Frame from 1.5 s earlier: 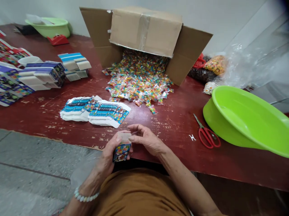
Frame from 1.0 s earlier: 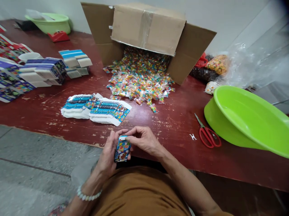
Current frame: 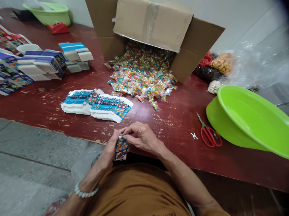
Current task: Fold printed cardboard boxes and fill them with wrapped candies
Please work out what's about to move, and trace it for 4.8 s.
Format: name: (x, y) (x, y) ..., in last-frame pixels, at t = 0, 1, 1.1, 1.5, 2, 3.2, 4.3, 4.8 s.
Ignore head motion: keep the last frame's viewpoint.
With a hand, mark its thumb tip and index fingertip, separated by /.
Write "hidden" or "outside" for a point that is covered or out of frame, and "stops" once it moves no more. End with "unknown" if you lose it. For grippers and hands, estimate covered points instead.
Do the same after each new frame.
blue printed candy box: (122, 109) (122, 110) (123, 111) (126, 142) (125, 128) (123, 139) (128, 149) (105, 169)
wrapped colorful candy: (155, 106) (155, 106) (155, 106) (155, 106) (155, 106) (155, 106) (155, 106) (150, 111)
left hand: (119, 129)/(130, 129) (95, 141)/(89, 132) (102, 133)/(96, 123) (133, 142)/(140, 141) (133, 133)/(129, 128) (123, 122)/(130, 125) (131, 141)/(132, 137) (105, 178)/(111, 167)
right hand: (125, 137)/(123, 138) (128, 105)/(133, 104) (131, 106)/(134, 106) (129, 123)/(128, 118) (128, 122)/(129, 120) (128, 123)/(130, 128) (147, 113)/(147, 110) (154, 110)/(153, 110)

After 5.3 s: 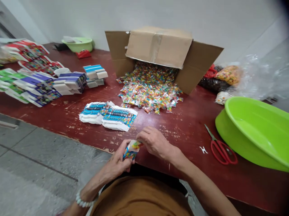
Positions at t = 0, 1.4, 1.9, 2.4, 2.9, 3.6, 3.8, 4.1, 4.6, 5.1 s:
blue printed candy box: (131, 153) (129, 155) (115, 166) hidden hidden hidden hidden hidden hidden hidden
blue printed candy box: (129, 119) (129, 119) (129, 119) (128, 120) (130, 150) (133, 142) (133, 142) (132, 150) stops
left hand: (133, 159)/(135, 146) (126, 136)/(136, 134) (115, 150)/(118, 145) (101, 153)/(97, 144) (136, 150)/(144, 149) (136, 140)/(125, 130) (136, 141)/(126, 131) (131, 140)/(130, 139) (128, 136)/(136, 147) (129, 137)/(136, 135)
right hand: (140, 138)/(138, 141) (132, 142)/(132, 146) (130, 130)/(130, 125) (130, 116)/(137, 113) (133, 132)/(133, 129) (136, 133)/(136, 129) (135, 135)/(135, 130) (134, 138)/(135, 134) (131, 137)/(133, 140) (133, 138)/(134, 141)

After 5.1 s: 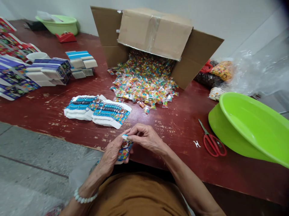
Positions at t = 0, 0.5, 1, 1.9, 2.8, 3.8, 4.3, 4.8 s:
blue printed candy box: (124, 149) (127, 160) (106, 184) (117, 161) (115, 160) hidden hidden hidden
blue printed candy box: (121, 115) (121, 115) (121, 115) (121, 115) (121, 115) (123, 131) (118, 151) (122, 142)
wrapped colorful candy: (147, 110) (147, 109) (138, 130) hidden hidden hidden hidden hidden
left hand: (123, 135)/(131, 132) (130, 153)/(130, 147) (106, 187)/(112, 174) (121, 147)/(124, 147) (118, 141)/(126, 138) (97, 152)/(95, 141) (128, 155)/(129, 154) (125, 143)/(117, 135)
right hand: (127, 136)/(128, 139) (144, 112)/(144, 108) (139, 124)/(142, 123) (121, 152)/(121, 144) (118, 153)/(118, 152) (126, 116)/(128, 114) (122, 135)/(120, 125) (122, 136)/(123, 129)

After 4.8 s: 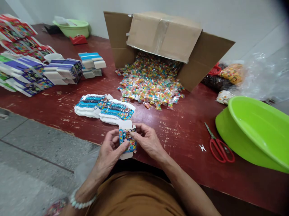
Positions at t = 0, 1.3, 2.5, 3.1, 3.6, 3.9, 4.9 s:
blue printed candy box: (128, 140) (127, 148) hidden (125, 153) (124, 159) (127, 159) (120, 158)
wrapped colorful candy: hidden (174, 113) (174, 111) (131, 148) hidden hidden hidden
left hand: (131, 141)/(123, 133) (125, 134)/(134, 134) unknown
right hand: (129, 134)/(129, 128) (130, 134)/(129, 135) (172, 112)/(174, 113) (133, 148)/(131, 150) (131, 141)/(127, 130) (126, 146)/(126, 139) (121, 150)/(123, 150)

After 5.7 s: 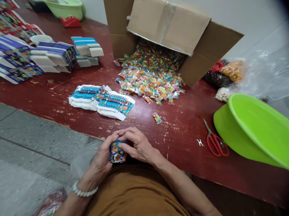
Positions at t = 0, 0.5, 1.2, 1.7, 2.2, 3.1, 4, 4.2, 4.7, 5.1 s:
blue printed candy box: (126, 107) (126, 108) (130, 145) (127, 137) (129, 133) (125, 142) (125, 142) (125, 141) (130, 147) (124, 151)
left hand: (121, 135)/(124, 132) (92, 153)/(93, 147) (136, 147)/(144, 144) (137, 136)/(135, 135) (129, 132)/(119, 118) (126, 131)/(120, 126) (124, 128)/(128, 123) (124, 128)/(131, 124) (132, 135)/(132, 131) unknown
right hand: (117, 147)/(117, 145) (123, 109)/(130, 97) (133, 126)/(132, 121) (130, 129)/(127, 128) (131, 126)/(131, 120) (129, 128)/(130, 127) (127, 130)/(127, 133) (127, 129)/(126, 130) (128, 130)/(125, 129) (154, 120)/(156, 119)

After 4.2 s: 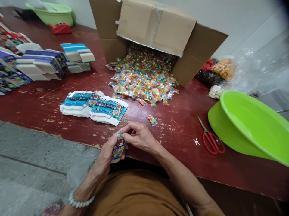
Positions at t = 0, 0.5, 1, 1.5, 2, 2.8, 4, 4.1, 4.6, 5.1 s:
blue printed candy box: (118, 148) (123, 154) (118, 158) (112, 162) (113, 160) (112, 158) (111, 159) (110, 159) (107, 159) (108, 161)
wrapped colorful candy: (152, 120) (152, 120) (150, 121) (121, 145) hidden hidden hidden hidden hidden hidden
left hand: (118, 134)/(125, 129) (126, 141)/(126, 137) unknown
right hand: (121, 135)/(120, 136) (122, 136)/(119, 135) (149, 123)/(152, 122) (126, 142)/(119, 140) (120, 145)/(121, 135) (111, 146)/(119, 146) (115, 145)/(113, 148) (114, 146)/(111, 147) (110, 147)/(110, 147) (110, 150)/(111, 150)

